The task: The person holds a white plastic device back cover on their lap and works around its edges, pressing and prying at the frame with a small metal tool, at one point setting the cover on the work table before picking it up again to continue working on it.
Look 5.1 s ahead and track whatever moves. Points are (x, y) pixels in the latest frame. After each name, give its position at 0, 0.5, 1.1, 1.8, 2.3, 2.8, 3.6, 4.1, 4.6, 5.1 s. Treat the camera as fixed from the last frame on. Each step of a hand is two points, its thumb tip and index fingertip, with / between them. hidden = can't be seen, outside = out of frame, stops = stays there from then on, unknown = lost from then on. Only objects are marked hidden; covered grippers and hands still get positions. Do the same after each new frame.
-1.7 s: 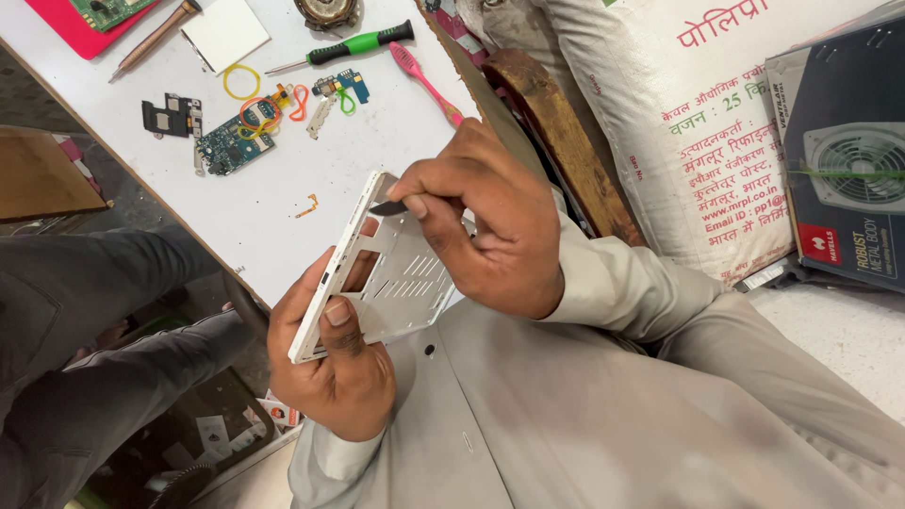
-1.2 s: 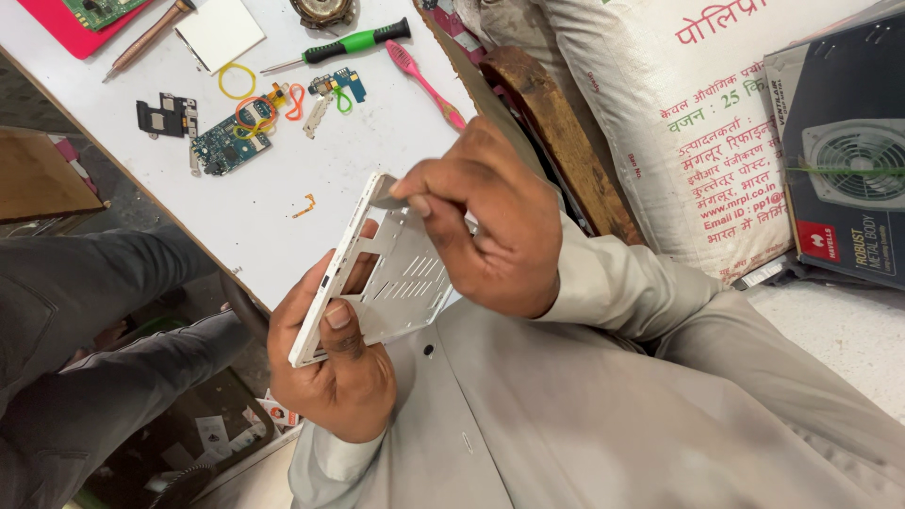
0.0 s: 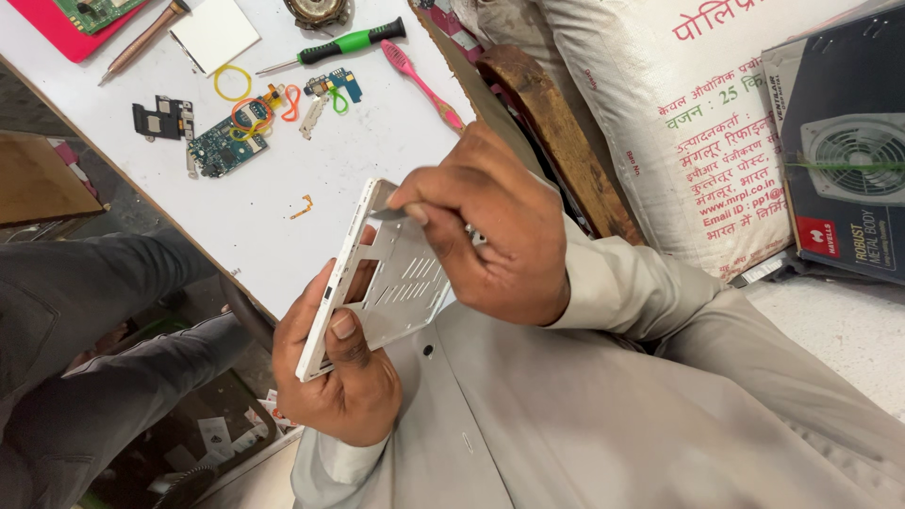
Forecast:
right hand: (418, 198)/(403, 192) (418, 201)/(405, 198) (417, 198)/(407, 192) (408, 207)/(401, 199) (405, 211)/(401, 199) (405, 216)/(401, 199) (422, 203)/(413, 194) (427, 201)/(408, 196) (407, 206)/(402, 196) (413, 202)/(405, 193)

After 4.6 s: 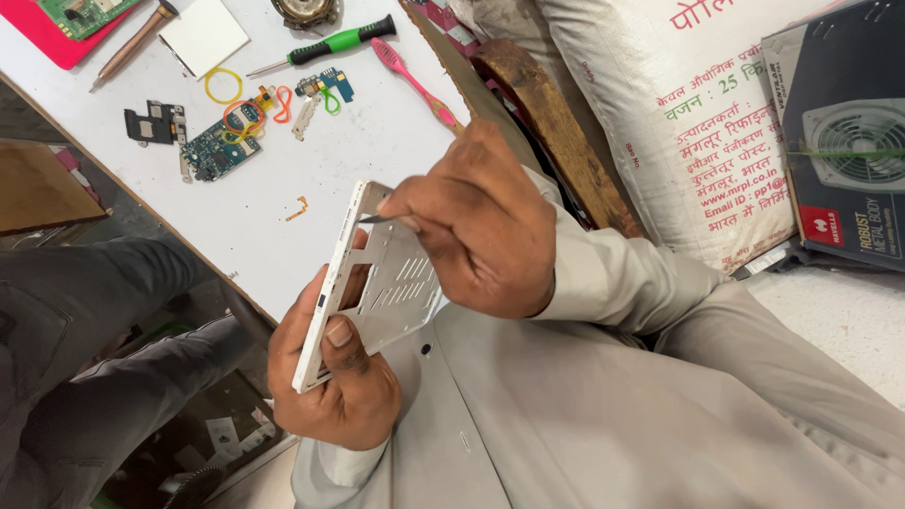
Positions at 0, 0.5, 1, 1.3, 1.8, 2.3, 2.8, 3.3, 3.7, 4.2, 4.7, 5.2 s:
right hand: (401, 205)/(395, 196) (406, 201)/(399, 193) (406, 205)/(398, 195) (406, 206)/(398, 198) (402, 208)/(397, 196) (398, 211)/(392, 201) (396, 216)/(394, 205) (399, 212)/(394, 196) (400, 203)/(392, 195) (402, 212)/(392, 196) (396, 216)/(386, 206) (406, 224)/(381, 219)

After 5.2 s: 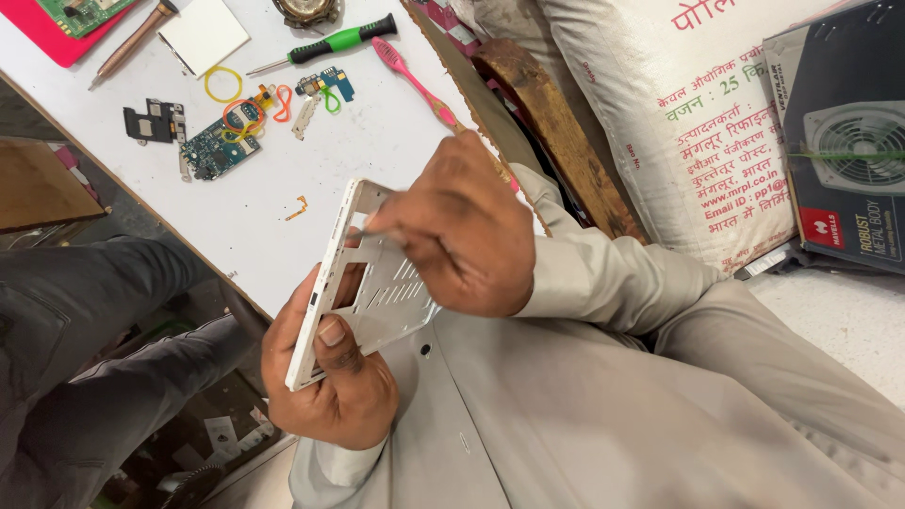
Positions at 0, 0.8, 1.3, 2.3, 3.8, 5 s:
white plastic device back cover: (366, 284) (363, 254) (359, 230) (391, 233) stops
small metal pry blade: (363, 233) (466, 109) hidden hidden hidden hidden
left hand: (331, 321)/(321, 263) (297, 228)/(291, 207) (303, 108)/(263, 106) (322, 220)/(299, 209) (240, 216)/(270, 191) (262, 213)/(268, 183)
right hand: (406, 224)/(381, 219) (488, 104)/(480, 95) outside (485, 41)/outside (459, 14)/(439, 3) (439, 31)/(413, 39)

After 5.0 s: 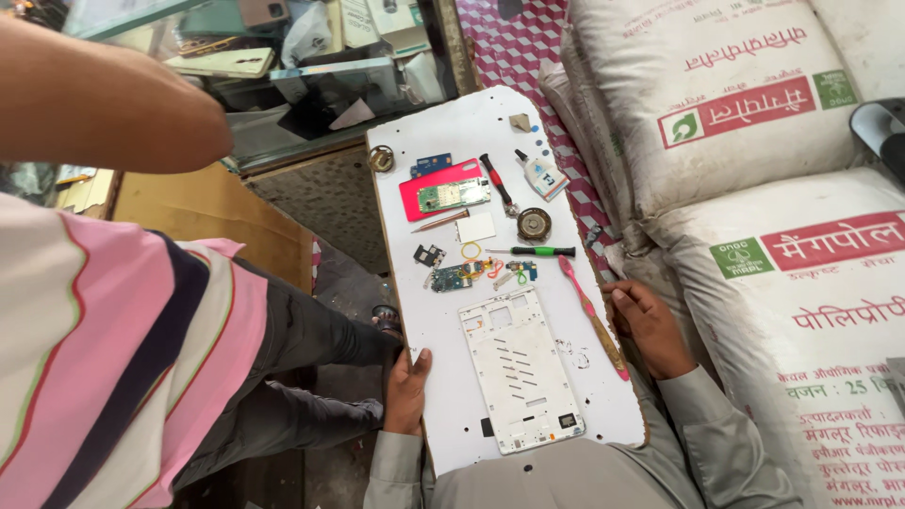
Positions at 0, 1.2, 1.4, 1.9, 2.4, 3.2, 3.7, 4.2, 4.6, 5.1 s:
left hand: (432, 328)/(440, 314) (458, 319)/(408, 289) (453, 321)/(411, 294) (434, 310)/(439, 300) (430, 305)/(440, 299) (434, 353)/(405, 318) (464, 328)/(457, 301) (453, 332)/(447, 324) (458, 348)/(455, 337) (473, 345)/(470, 333)
right hand: (595, 265)/(576, 264) (587, 239)/(583, 260) (599, 254)/(586, 262) (589, 262)/(573, 265) (585, 264)/(570, 272) (640, 300)/(629, 258) (632, 292)/(629, 265) (619, 314)/(608, 304) (546, 334)/(548, 330) (545, 328)/(544, 314)

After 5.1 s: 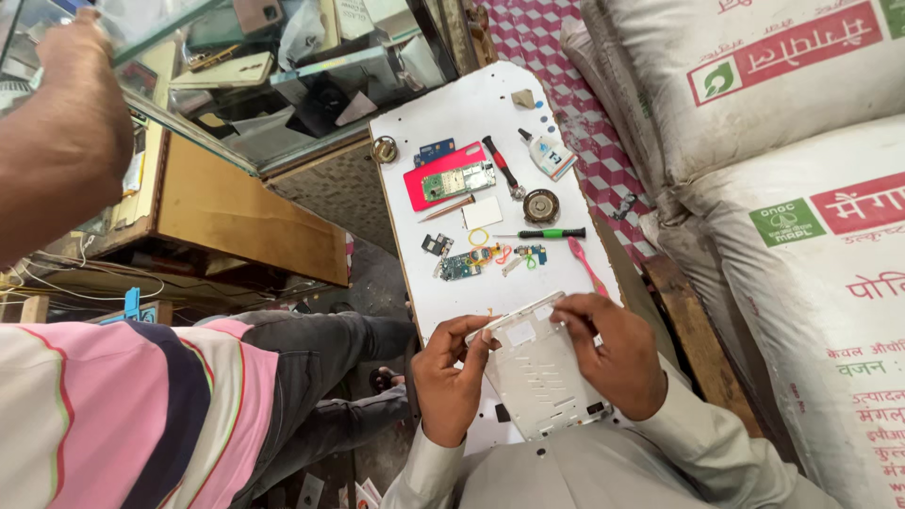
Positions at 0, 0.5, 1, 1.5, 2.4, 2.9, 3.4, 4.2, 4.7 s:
left hand: (488, 330)/(485, 318) (479, 341)/(474, 327) (480, 302)/(476, 293) (487, 301)/(483, 290) (442, 306)/(454, 291) (442, 306)/(455, 288) (437, 304)/(452, 285) (438, 303)/(448, 287) (436, 320)/(422, 310)
right hand: (557, 311)/(554, 297) (550, 323)/(551, 314) (668, 242)/(654, 224) (621, 236)/(597, 239) (590, 233)/(588, 262) (590, 230)/(580, 248) (590, 229)/(582, 249) (585, 235)/(603, 272) (621, 223)/(610, 217)

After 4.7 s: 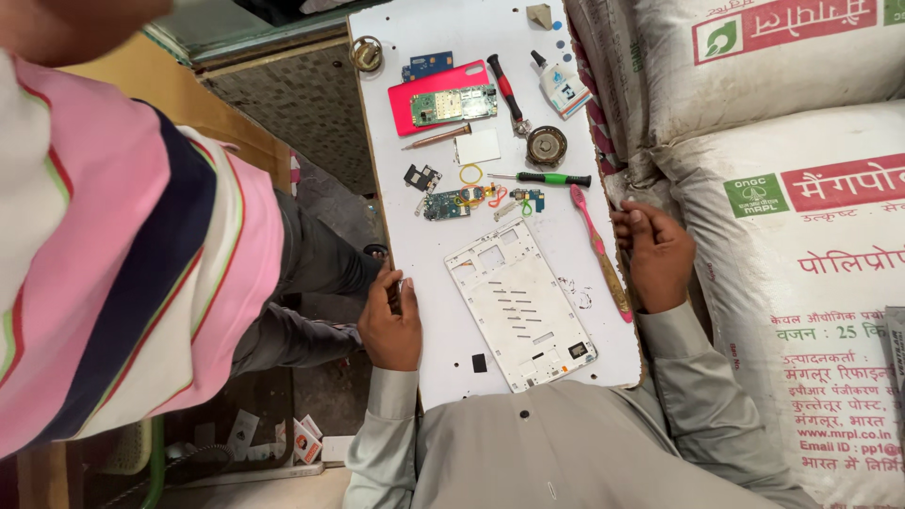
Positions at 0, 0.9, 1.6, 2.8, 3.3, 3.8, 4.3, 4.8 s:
white plastic device back cover: (519, 307) (519, 307) (519, 307) (510, 326) stops
left hand: (409, 262)/(395, 250) (427, 299)/(404, 268) (429, 288)/(419, 275) (465, 303)/(466, 281) (465, 313)/(466, 294) stops
right hand: (624, 177)/(610, 170) (682, 225)/(684, 196) (588, 268)/(579, 255) (535, 299)/(528, 281) (541, 303)/(537, 291) stops

